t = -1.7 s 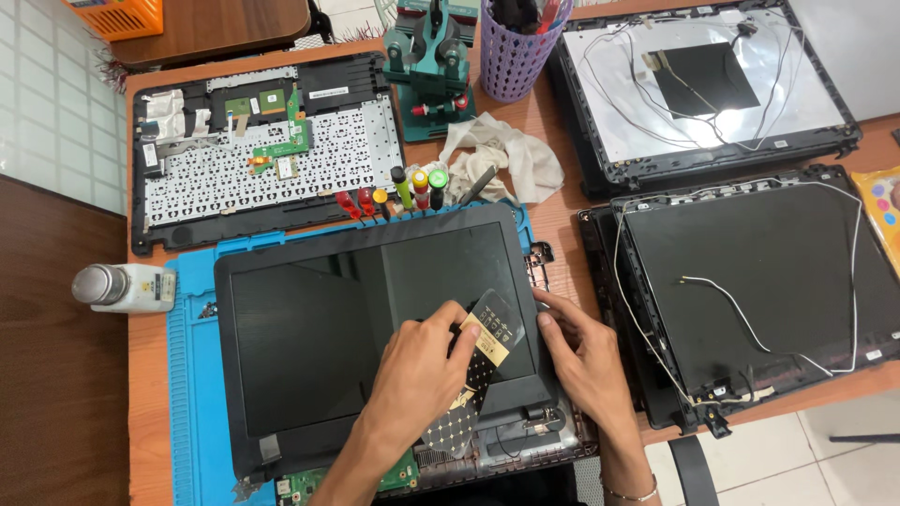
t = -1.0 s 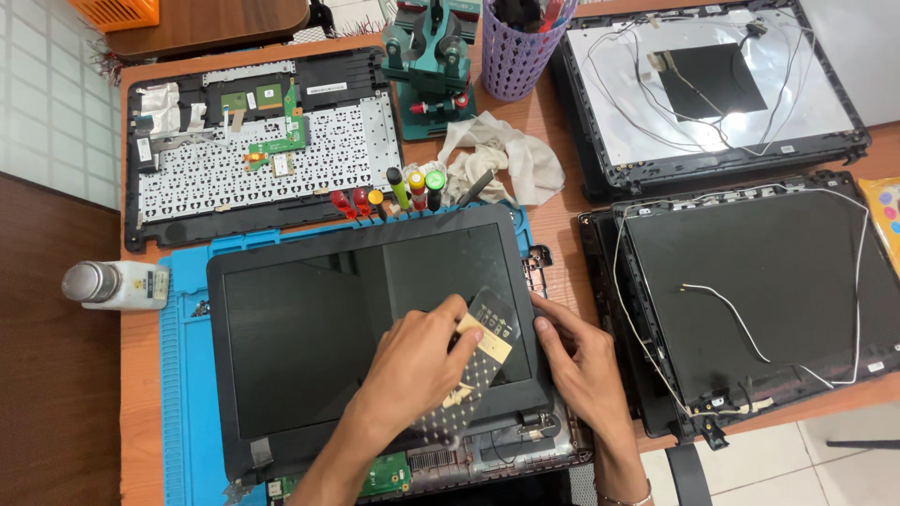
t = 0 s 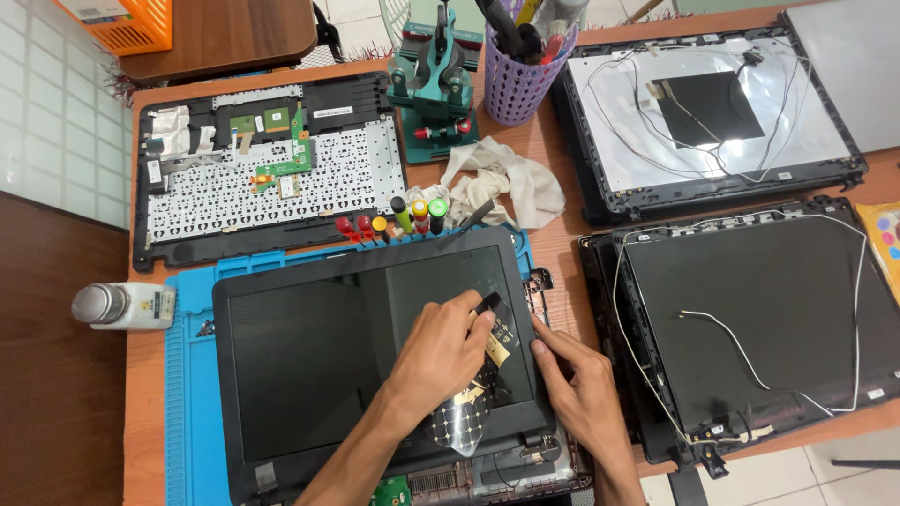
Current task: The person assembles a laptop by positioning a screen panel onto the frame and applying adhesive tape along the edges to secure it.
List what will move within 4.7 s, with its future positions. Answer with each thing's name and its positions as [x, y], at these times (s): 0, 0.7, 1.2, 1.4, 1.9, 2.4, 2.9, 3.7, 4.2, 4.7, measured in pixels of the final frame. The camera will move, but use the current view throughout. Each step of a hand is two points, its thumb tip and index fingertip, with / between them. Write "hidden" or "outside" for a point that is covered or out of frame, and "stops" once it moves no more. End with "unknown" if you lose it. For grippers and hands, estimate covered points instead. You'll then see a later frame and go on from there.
black and gold patterned plastic card: [475, 374] [483, 399] [478, 386] [477, 381] [478, 394] [480, 386] [482, 396] [491, 418] [478, 409] [470, 397]
left hand: [490, 311]/[474, 327] [500, 333]/[486, 346] [489, 319]/[480, 336] [489, 312]/[475, 336] [495, 324]/[484, 341] [496, 315]/[485, 334] [495, 323]/[487, 338] [502, 343]/[489, 351] [502, 335]/[488, 348] [494, 327]/[476, 337]

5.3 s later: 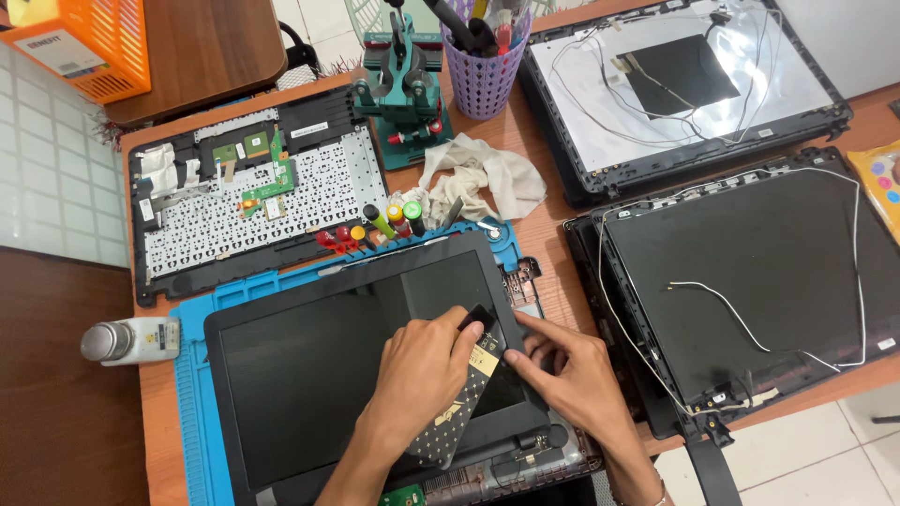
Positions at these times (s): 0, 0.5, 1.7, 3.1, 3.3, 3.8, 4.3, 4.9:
black and gold patterned plastic card: [456, 391] [458, 395] [456, 362] [472, 393] [472, 402] [464, 418] [449, 446] [352, 421]
ASUS laptop screen panel with dark bezel: [370, 363] [373, 364] [369, 364] [373, 367] [372, 367] [371, 369] [370, 370] [358, 384]
left hand: [478, 323]/[466, 336] [478, 325]/[462, 337] [466, 293]/[452, 304] [483, 322]/[472, 332] [488, 330]/[477, 336] [489, 342]/[478, 351] [495, 381]/[485, 380] [342, 360]/[338, 362]
right hand: [512, 358]/[517, 310] [512, 359]/[518, 314] [517, 340]/[514, 300] [521, 345]/[520, 308] [523, 347]/[523, 310] [521, 345]/[517, 307] [518, 345]/[515, 307] [464, 486]/[455, 421]

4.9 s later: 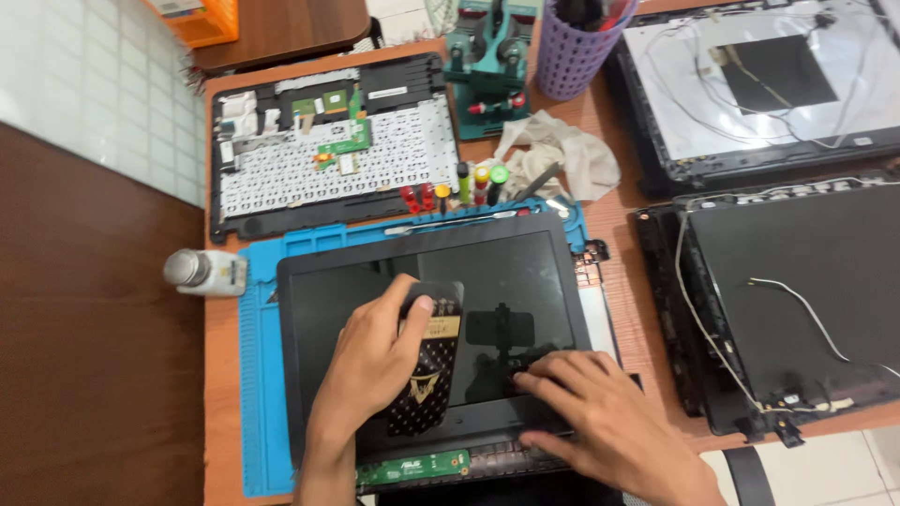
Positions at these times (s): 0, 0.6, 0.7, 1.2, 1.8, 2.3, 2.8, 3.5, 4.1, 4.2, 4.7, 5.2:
black and gold patterned plastic card: [427, 360] [398, 328] [397, 335] [418, 260] [440, 220] stops
ASUS laptop screen panel with dark bezel: [430, 329] [441, 332] [442, 331] [452, 344] [454, 344] [453, 345] [457, 340] [449, 329] [455, 332] [457, 332] stops
left hand: [425, 300]/[416, 303] [344, 319]/[340, 309] [343, 326]/[335, 309] [344, 275]/[344, 275] [377, 237]/[374, 231] [379, 241]/[376, 234] [409, 327]/[396, 318] [477, 469]/[464, 413] [490, 473]/[467, 417] [492, 472]/[467, 417] [494, 475]/[469, 421] [493, 479]/[471, 427]
right hand: [529, 440]/[524, 377] [519, 459]/[504, 393] [522, 460]/[508, 398] [545, 465]/[528, 405] [549, 462]/[540, 413] [548, 464]/[545, 419] [547, 464]/[536, 404] [556, 453]/[560, 401] [587, 457]/[566, 405] [583, 460]/[569, 409] [589, 463]/[570, 419] [594, 469]/[576, 425]

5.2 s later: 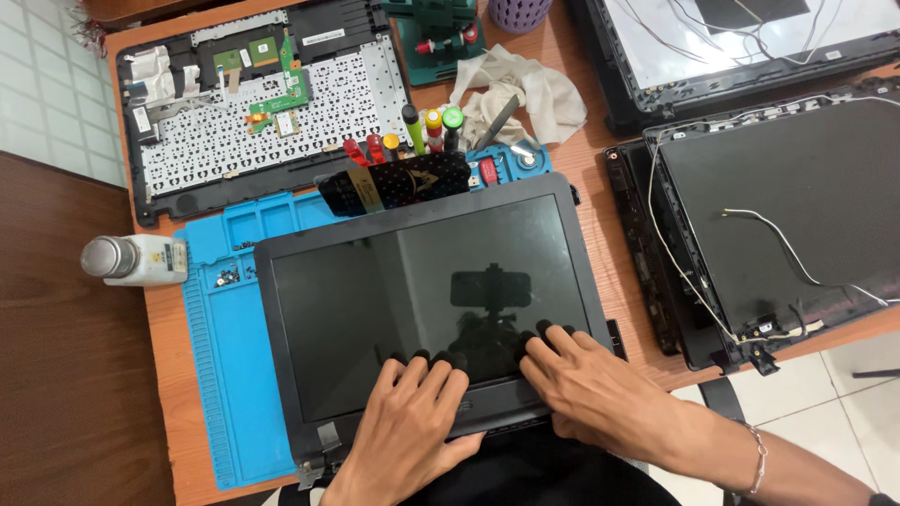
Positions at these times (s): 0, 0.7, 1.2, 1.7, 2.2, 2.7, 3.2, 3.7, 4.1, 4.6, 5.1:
ASUS laptop screen panel with dark bezel: [426, 304] [412, 307] [410, 301] [410, 304] [412, 307] [408, 308] [412, 308] [411, 308] [409, 309] [426, 310] [426, 299]
left hand: [476, 439]/[448, 391] [471, 440]/[443, 388] [482, 431]/[455, 391] [497, 429]/[471, 385] [497, 437]/[470, 397] [496, 437]/[469, 399] [493, 441]/[469, 400] [493, 441]/[467, 400] [494, 438]/[465, 401] [427, 455]/[396, 408] [373, 456]/[352, 414]
right hand: [573, 415]/[553, 376] [562, 410]/[549, 374] [563, 393]/[545, 373] [560, 410]/[539, 377] [548, 413]/[526, 373] [551, 402]/[535, 379] [547, 425]/[523, 385] [545, 425]/[522, 383] [547, 423]/[522, 390] [554, 427]/[523, 384] [556, 416]/[521, 351]

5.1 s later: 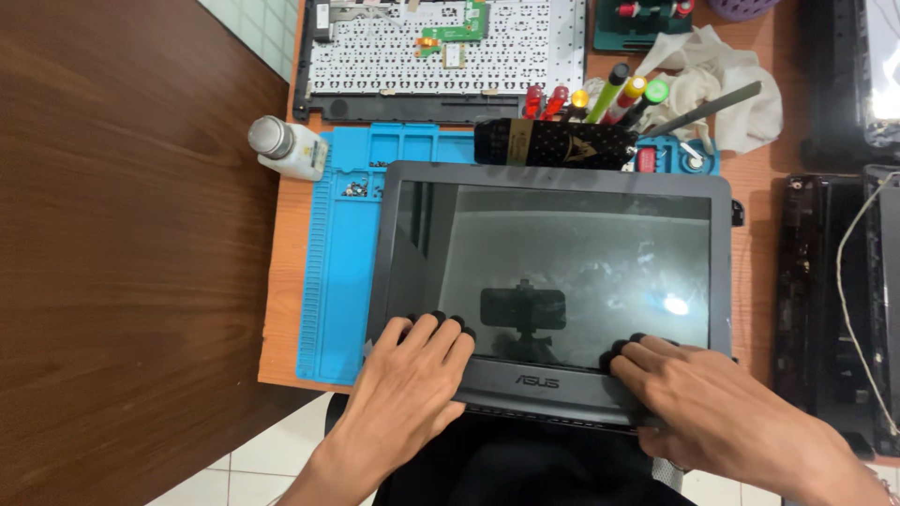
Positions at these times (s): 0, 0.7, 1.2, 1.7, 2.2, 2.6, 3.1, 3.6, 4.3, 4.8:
ASUS laptop screen panel with dark bezel: [550, 277] [554, 277] [555, 277] [556, 275] [563, 270] [567, 268] [568, 269] [569, 275] stops
left hand: [455, 407]/[452, 360] [466, 422]/[476, 373] [466, 423]/[482, 368] [470, 415]/[472, 362] [456, 417]/[473, 362] [438, 413]/[434, 352] [439, 408]/[437, 349] [436, 413]/[432, 362] [433, 400]/[443, 365] [431, 397]/[447, 374]
right hand: [650, 443]/[627, 364] [650, 448]/[637, 380] [658, 452]/[635, 359] [581, 429]/[580, 350] [516, 411]/[531, 360] [513, 412]/[541, 355] [508, 406]/[537, 356] [478, 413]/[495, 366] [476, 408]/[496, 365] [471, 411]/[496, 371]

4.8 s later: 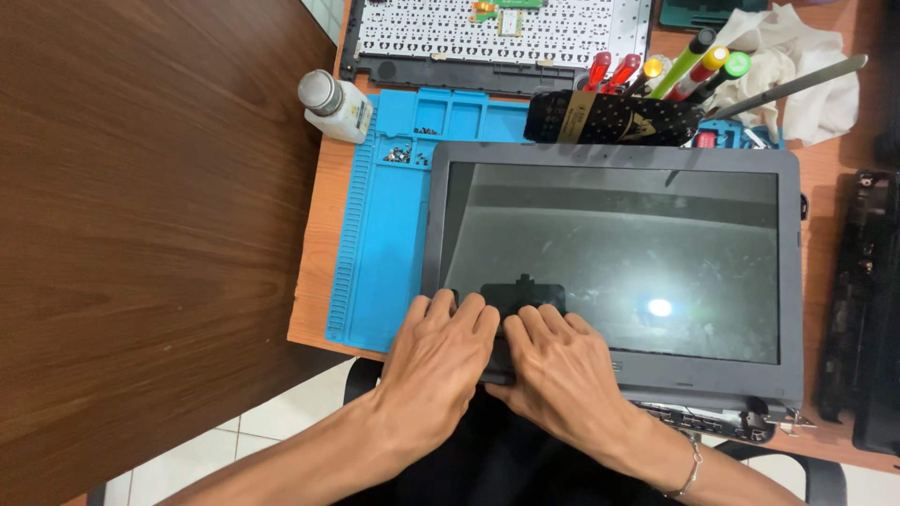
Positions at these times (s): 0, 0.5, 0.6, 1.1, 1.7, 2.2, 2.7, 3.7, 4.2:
left hand: [459, 368]/[476, 346] [460, 377]/[477, 349] [461, 376]/[478, 349] [462, 376]/[478, 351] [471, 384]/[481, 349] [470, 391]/[480, 350] [470, 360]/[461, 327] [433, 295]/[405, 283] [443, 291]/[419, 277]

